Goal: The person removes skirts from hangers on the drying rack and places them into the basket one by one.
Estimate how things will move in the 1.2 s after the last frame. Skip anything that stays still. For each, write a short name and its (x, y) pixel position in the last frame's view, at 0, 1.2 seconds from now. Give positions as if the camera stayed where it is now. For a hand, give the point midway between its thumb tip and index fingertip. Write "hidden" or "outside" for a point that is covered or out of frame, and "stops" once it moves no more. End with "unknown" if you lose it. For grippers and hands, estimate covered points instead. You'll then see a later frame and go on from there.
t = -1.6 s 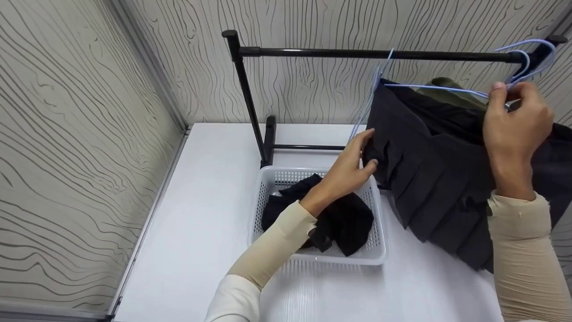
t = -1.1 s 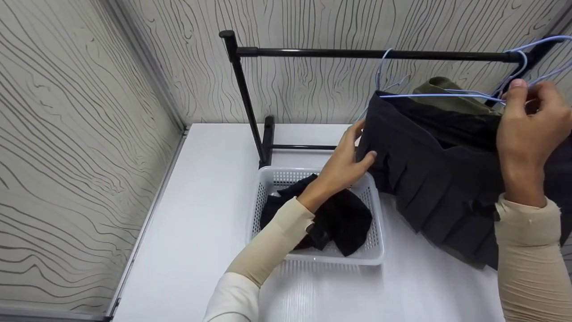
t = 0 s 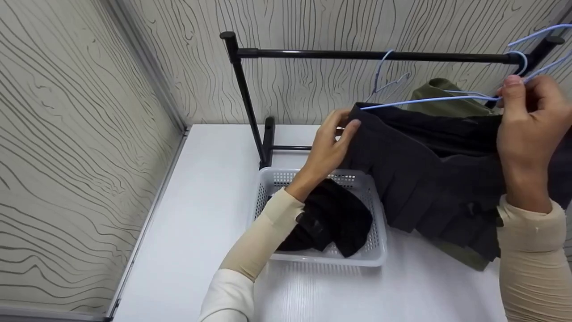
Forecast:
dark gray pleated skirt: (451, 183) (430, 167)
light blue wire hanger: (505, 97) (474, 85)
left hand: (365, 126) (333, 118)
right hand: (514, 91) (475, 81)

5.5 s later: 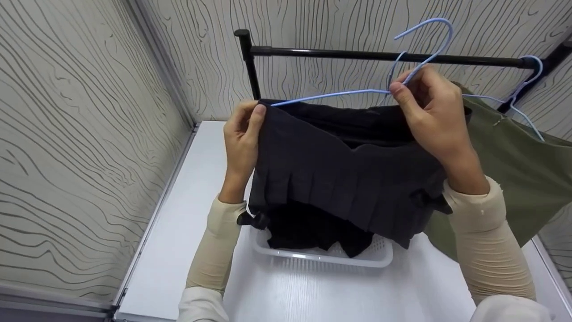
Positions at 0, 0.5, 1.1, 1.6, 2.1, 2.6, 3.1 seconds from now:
dark gray pleated skirt: (349, 174) (347, 175) (345, 175) (339, 175) (337, 172) stops
right hand: (401, 93) (399, 101) (403, 103) (406, 104) (407, 104) (411, 102) (405, 105)

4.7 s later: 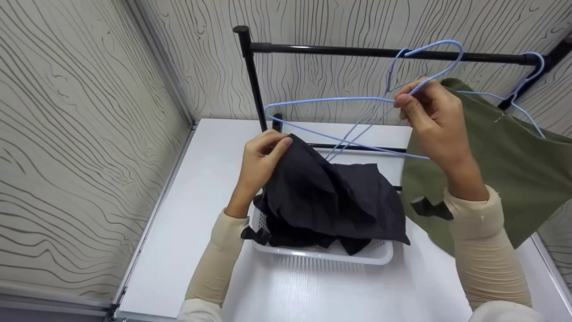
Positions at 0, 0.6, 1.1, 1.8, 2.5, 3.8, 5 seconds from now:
dark gray pleated skirt: (331, 195) (333, 199) (339, 204) stops
light blue wire hanger: (391, 102) (394, 103) (396, 103) (405, 104) (430, 104) (492, 108) (517, 111)
left hand: (299, 148) (312, 155) (328, 169) (333, 186) (332, 194) (329, 200) (327, 201)
right hand: (405, 105) (406, 106) (408, 107) (418, 106) (442, 106) (505, 110) (533, 114)

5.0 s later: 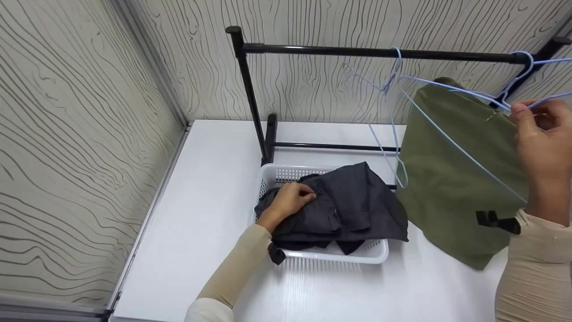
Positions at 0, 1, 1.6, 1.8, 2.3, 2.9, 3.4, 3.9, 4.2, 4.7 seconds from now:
light blue wire hanger: (508, 109) (479, 102) (463, 96) (457, 94) (451, 92) (446, 94) (441, 95) (436, 98) (433, 100) (431, 100)
left hand: (322, 201) (312, 177) (283, 141) (277, 136) (264, 123) (259, 109) (263, 107) stops
right hand: (524, 112) (489, 108) (473, 101) (468, 98) (462, 98) (457, 99) (452, 101) (447, 104) (445, 106) (441, 109)

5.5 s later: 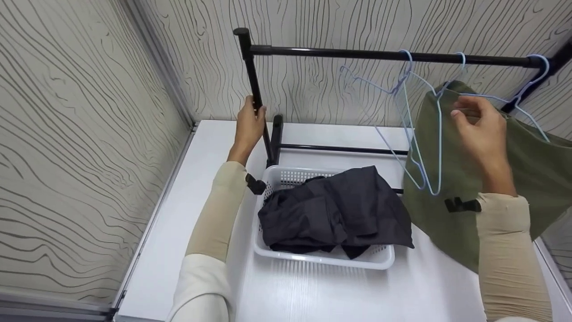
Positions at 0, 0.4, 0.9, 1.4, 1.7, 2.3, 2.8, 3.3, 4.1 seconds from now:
olive green skirt: (469, 174) (469, 174) (469, 174) (469, 174) (469, 174) (469, 174) (469, 174) (479, 172) (473, 157)
light blue wire hanger: (514, 104) (514, 104) (514, 104) (514, 104) (514, 104) (514, 105) (515, 101) (519, 99) (531, 91)
right hand: (463, 114) (479, 113) (505, 114) (530, 111) (530, 112) (521, 112) (523, 111) (529, 107) (539, 99)

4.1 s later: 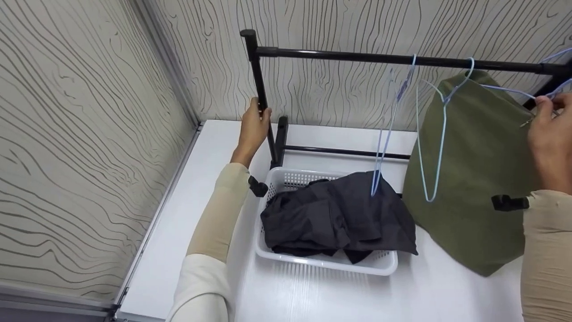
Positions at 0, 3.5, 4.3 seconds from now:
olive green skirt: (478, 170) (480, 190) (463, 182)
light blue wire hanger: (542, 99) (560, 130) (534, 117)
left hand: (275, 112) (312, 131) (329, 133)
right hand: (551, 106) outside (543, 120)

